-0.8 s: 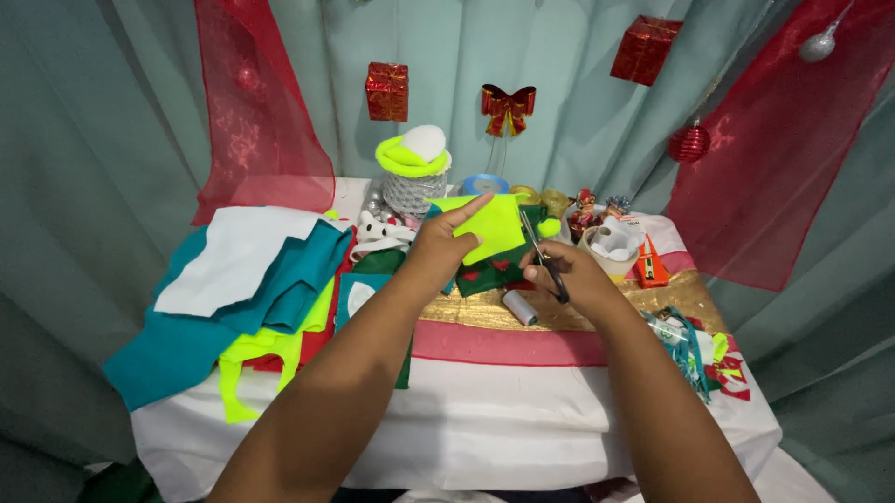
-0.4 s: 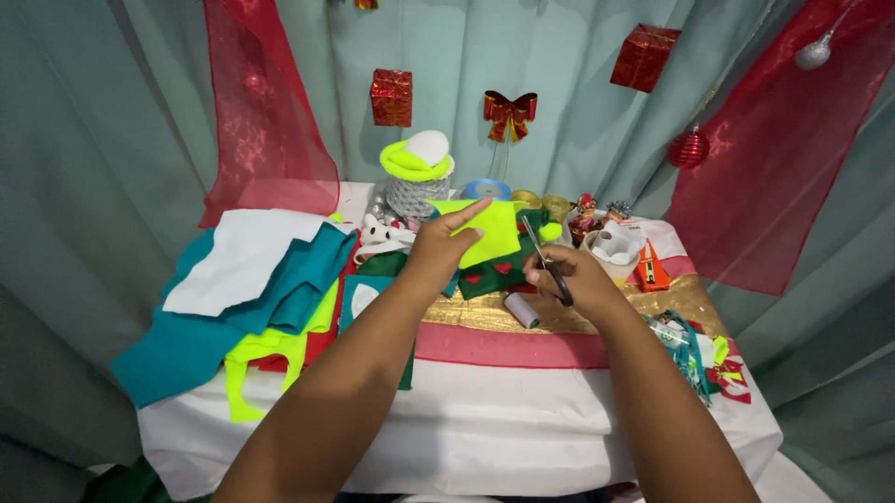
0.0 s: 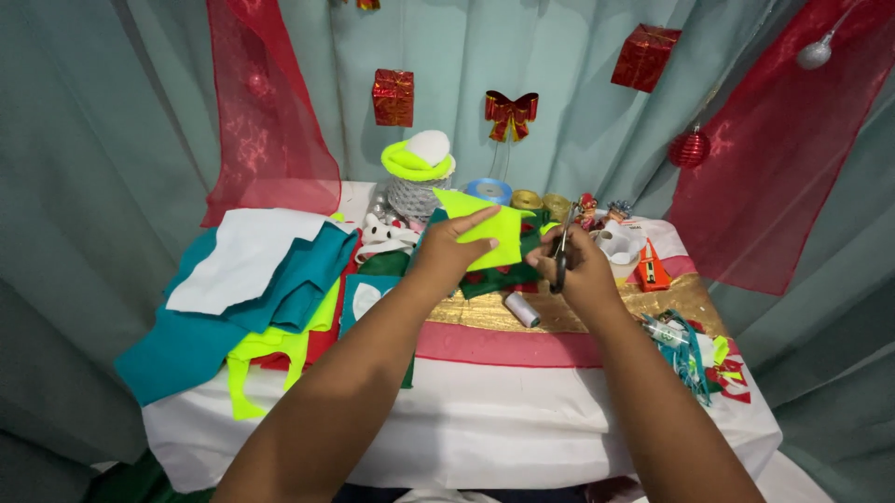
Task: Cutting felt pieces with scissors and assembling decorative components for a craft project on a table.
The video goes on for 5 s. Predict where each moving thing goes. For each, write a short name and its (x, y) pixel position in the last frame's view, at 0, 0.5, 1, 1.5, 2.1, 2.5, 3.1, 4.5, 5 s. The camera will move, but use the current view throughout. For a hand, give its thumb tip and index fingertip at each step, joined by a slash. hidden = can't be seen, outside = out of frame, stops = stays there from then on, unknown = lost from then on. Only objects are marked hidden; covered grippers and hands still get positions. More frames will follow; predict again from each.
black-handled scissors: (562, 250) (564, 249) (536, 271) (536, 267) (536, 269) (543, 267) (542, 264) (534, 267) (534, 263)
left hand: (496, 243)/(496, 205) (488, 245)/(502, 207) (466, 236)/(481, 192) (471, 238)/(482, 185) (482, 244)/(493, 183) (491, 255)/(505, 197) (494, 254)/(503, 191) (487, 237)/(492, 196) (483, 235)/(488, 195)
right hand: (528, 261)/(541, 239) (536, 256)/(549, 236) (514, 286)/(519, 276) (512, 281)/(515, 276) (513, 278)/(516, 275) (517, 269)/(518, 259) (513, 267)/(518, 262) (505, 275)/(516, 269) (507, 279)/(516, 271)

